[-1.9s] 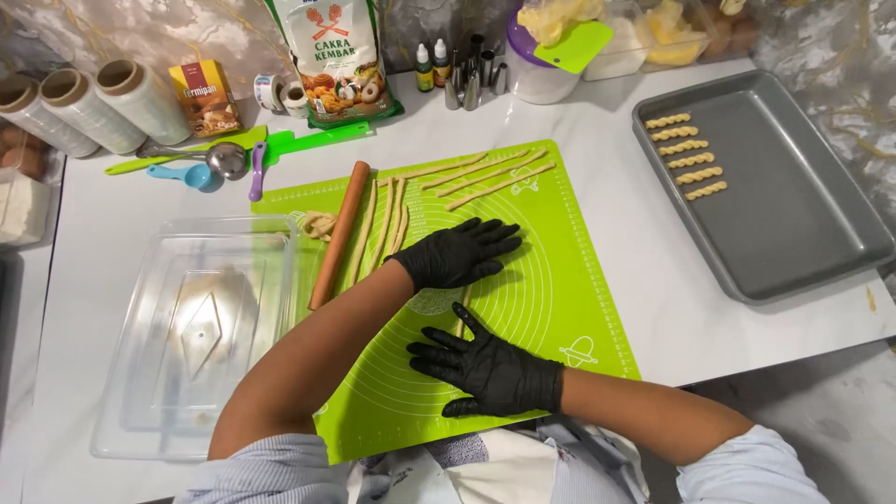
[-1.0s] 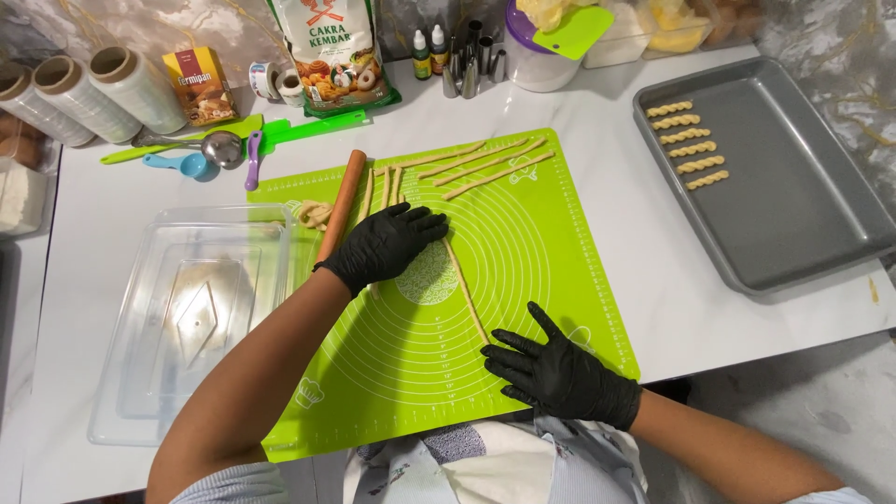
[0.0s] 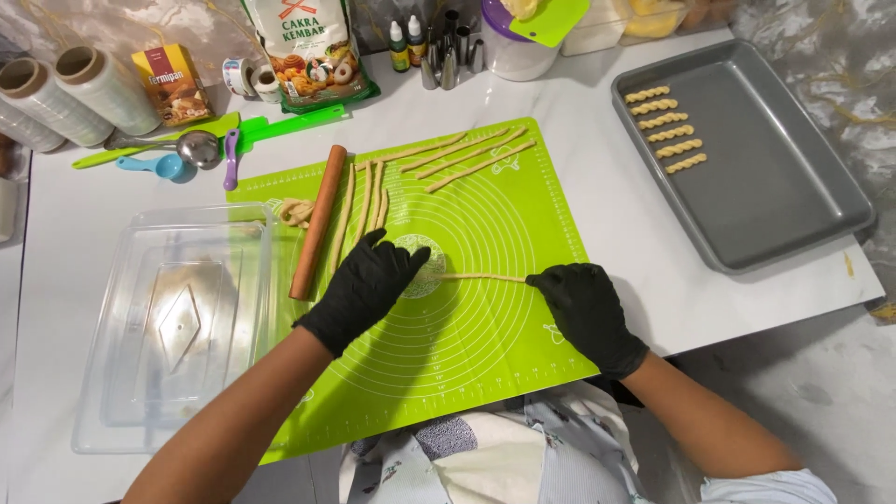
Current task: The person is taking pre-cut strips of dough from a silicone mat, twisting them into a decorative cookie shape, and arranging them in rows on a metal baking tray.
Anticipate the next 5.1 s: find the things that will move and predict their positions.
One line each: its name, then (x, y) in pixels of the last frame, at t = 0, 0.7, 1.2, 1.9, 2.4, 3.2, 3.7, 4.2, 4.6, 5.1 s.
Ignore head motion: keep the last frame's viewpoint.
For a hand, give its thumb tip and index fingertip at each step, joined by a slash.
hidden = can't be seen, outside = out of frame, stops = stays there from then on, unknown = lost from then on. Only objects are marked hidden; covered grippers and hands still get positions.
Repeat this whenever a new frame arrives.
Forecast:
dough strip: (476, 276) (474, 282) (478, 290) (472, 254) (470, 237) (473, 241) (455, 222) (443, 227) (446, 232) (453, 232)
left hand: (392, 265)/(424, 249) (415, 336)/(414, 299) (403, 317)/(403, 300) (424, 268)/(431, 246) (457, 244)/(464, 219) (462, 232)/(470, 215) (433, 216)/(442, 201) (418, 230)/(416, 214) (422, 229)/(420, 217) (426, 234)/(423, 217)
right hand: (548, 295)/(531, 280) (532, 299)/(535, 255) (546, 264)/(539, 254) (504, 237)/(503, 223) (479, 225)/(478, 215) (478, 207)/(493, 150) (472, 221)/(455, 223) (468, 224)/(462, 210) (467, 226)/(460, 219) (465, 233)/(461, 213)

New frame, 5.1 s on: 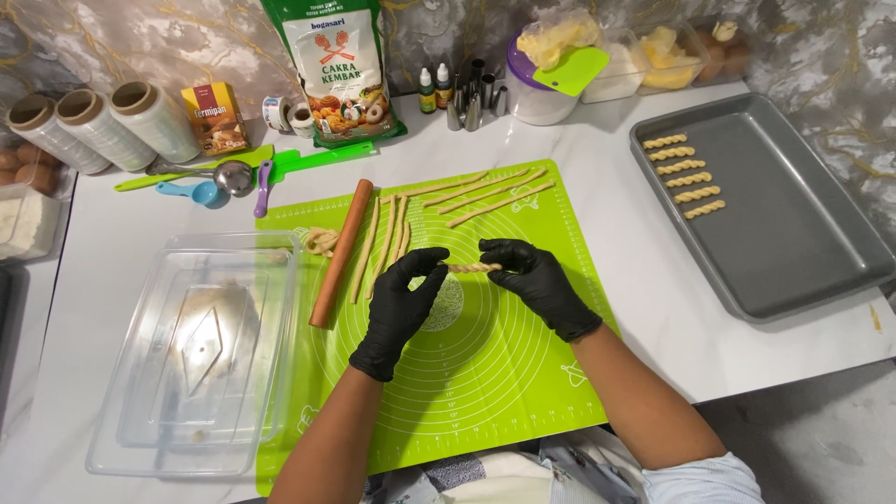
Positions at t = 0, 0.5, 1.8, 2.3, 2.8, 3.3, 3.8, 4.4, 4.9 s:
dough strip: (473, 267) (479, 271) (490, 281) (491, 283) (488, 285) (487, 282) (479, 303) (493, 271) (493, 273)
green plastic dough scraper: (573, 70) (573, 70) (573, 70) (573, 70) (571, 72) (538, 196) (494, 280) (477, 291) (461, 287)
left hand: (447, 268)/(445, 252) (451, 279)/(447, 273) (469, 307)/(470, 303) (471, 314)/(468, 301) (474, 314)/(464, 315) (475, 318)/(460, 310) (482, 308)/(464, 301) (480, 310)/(465, 310) (481, 321)/(465, 313)
right hand: (485, 269)/(482, 250) (484, 273)/(483, 257) (497, 261)/(494, 256) (556, 168)/(559, 149) (573, 83)/(574, 83) (575, 196)/(574, 186) (529, 280)/(539, 280) (513, 303)/(505, 283) (506, 311)/(483, 288)

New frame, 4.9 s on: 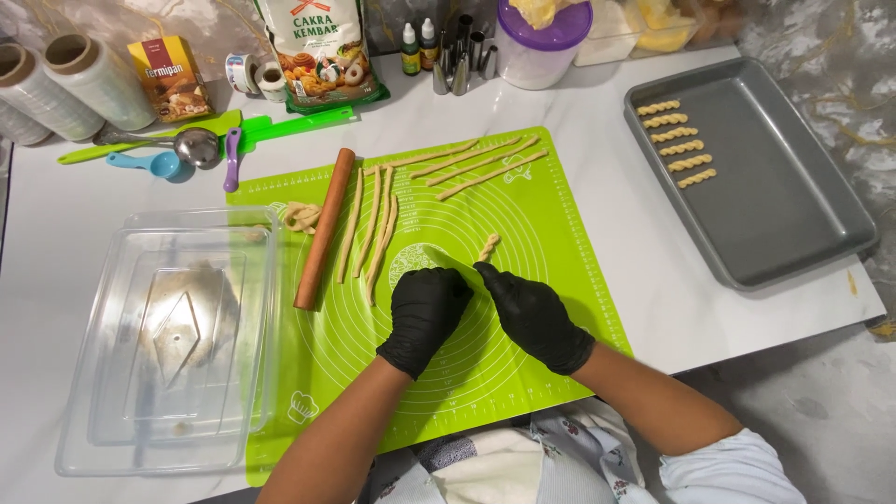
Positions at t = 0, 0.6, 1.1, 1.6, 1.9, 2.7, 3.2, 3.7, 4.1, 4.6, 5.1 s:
dough strip: (487, 249) (484, 261) (484, 261) (484, 261) (484, 261) (481, 261) (492, 250) (737, 171) (718, 187) (713, 192) (713, 195)
green plastic dough scraper: (456, 265) (588, 126) (577, 31) (565, 32) stops
right hand: (503, 288)/(480, 266) (628, 126)/(627, 123) (597, 38)/(610, 24) (570, 86)/(592, 67) (508, 226)/(504, 208) (485, 228)/(476, 232) (490, 236)/(487, 214) (745, 153)/(755, 137) (718, 174)/(715, 169) (718, 186)/(721, 171) (720, 188)/(736, 169)

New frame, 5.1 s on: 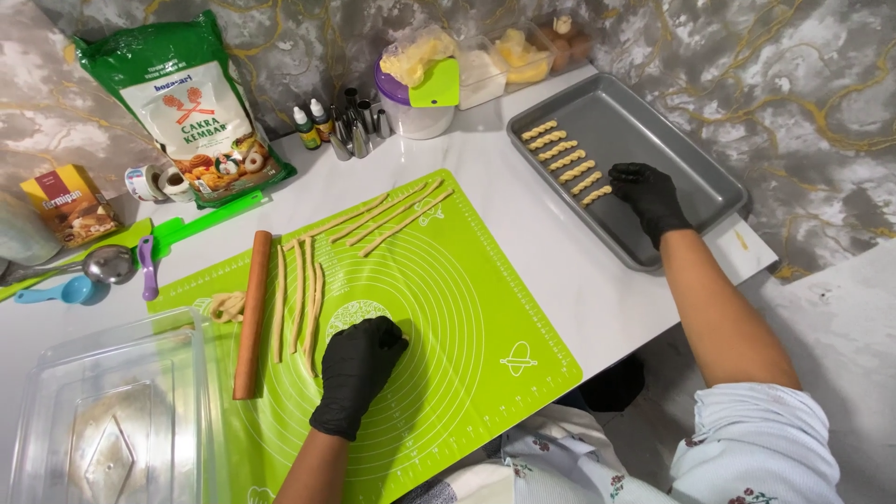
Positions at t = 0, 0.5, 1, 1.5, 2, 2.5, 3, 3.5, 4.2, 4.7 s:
dough strip: (407, 221) (407, 221) (407, 221) (407, 221) (407, 221) (414, 217) (414, 255) (442, 333) (439, 334) (432, 341)
left hand: (401, 344)/(397, 341) (380, 326)/(379, 324) (157, 387)/(148, 379) (231, 290)/(236, 299) (316, 264)/(312, 254) (371, 246)/(364, 246) (358, 287)/(350, 289) (381, 365)/(374, 335) (454, 412)/(413, 363) (467, 439)/(438, 381)
right hand: (606, 186)/(613, 167) (499, 230)/(496, 216) (471, 266)/(458, 259) (479, 264)/(468, 256) (470, 237)/(462, 219) (452, 196)/(450, 189) (465, 226)/(463, 217) (503, 308)/(489, 286) (465, 345)/(451, 298) (430, 321)/(406, 283)

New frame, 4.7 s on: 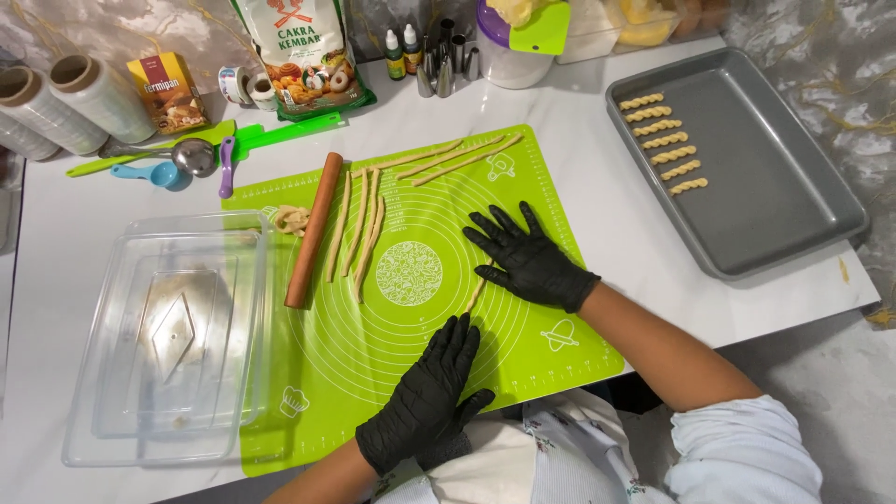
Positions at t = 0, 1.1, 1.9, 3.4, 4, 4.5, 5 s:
left hand: (492, 393)/(477, 332) (509, 424)/(492, 349) (495, 417)/(488, 350) (464, 267)/(480, 237) (451, 271)/(463, 236) (443, 276)/(454, 239) (441, 275)/(454, 241)
right hand: (479, 273)/(464, 230) (473, 267)/(454, 225) (476, 263)/(455, 228) (534, 393)/(506, 349) (519, 365)/(516, 343) (523, 332)/(528, 327) (527, 325)/(533, 316)

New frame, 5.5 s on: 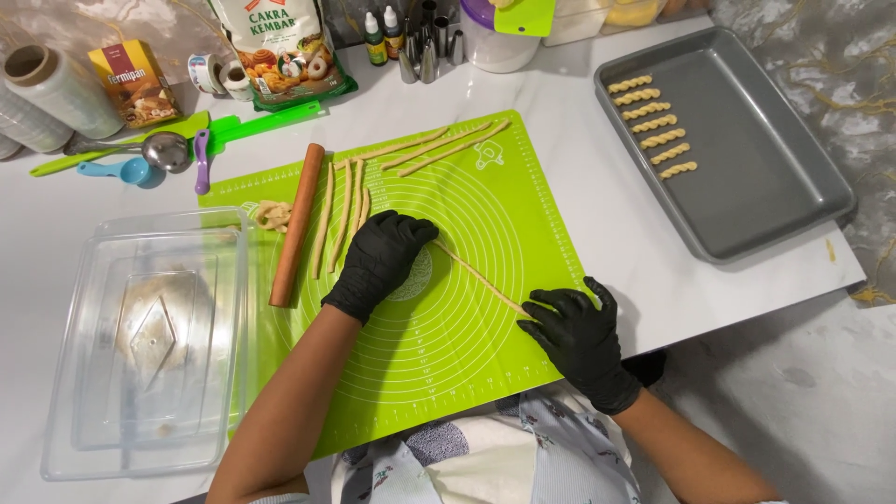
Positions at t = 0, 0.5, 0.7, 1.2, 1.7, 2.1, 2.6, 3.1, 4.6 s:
dough strip: (480, 279) (477, 269) (479, 271) (481, 256) (472, 239) (469, 232) (457, 230) (452, 213) (429, 217)
left hand: (420, 243)/(435, 228) (416, 238)/(427, 222) (417, 237)/(430, 224) (414, 235)/(426, 216) (425, 218)/(443, 202) (453, 222)/(471, 181) (451, 213)/(458, 147) (445, 202)/(459, 180) (404, 202)/(397, 201)
right hand: (522, 324)/(524, 309) (529, 301)/(531, 294) (525, 313)/(529, 299) (540, 289)/(539, 277) (512, 224)/(509, 215) (484, 213)/(483, 194) (469, 205)/(465, 166) (464, 201)/(433, 219) (450, 224)/(450, 204)

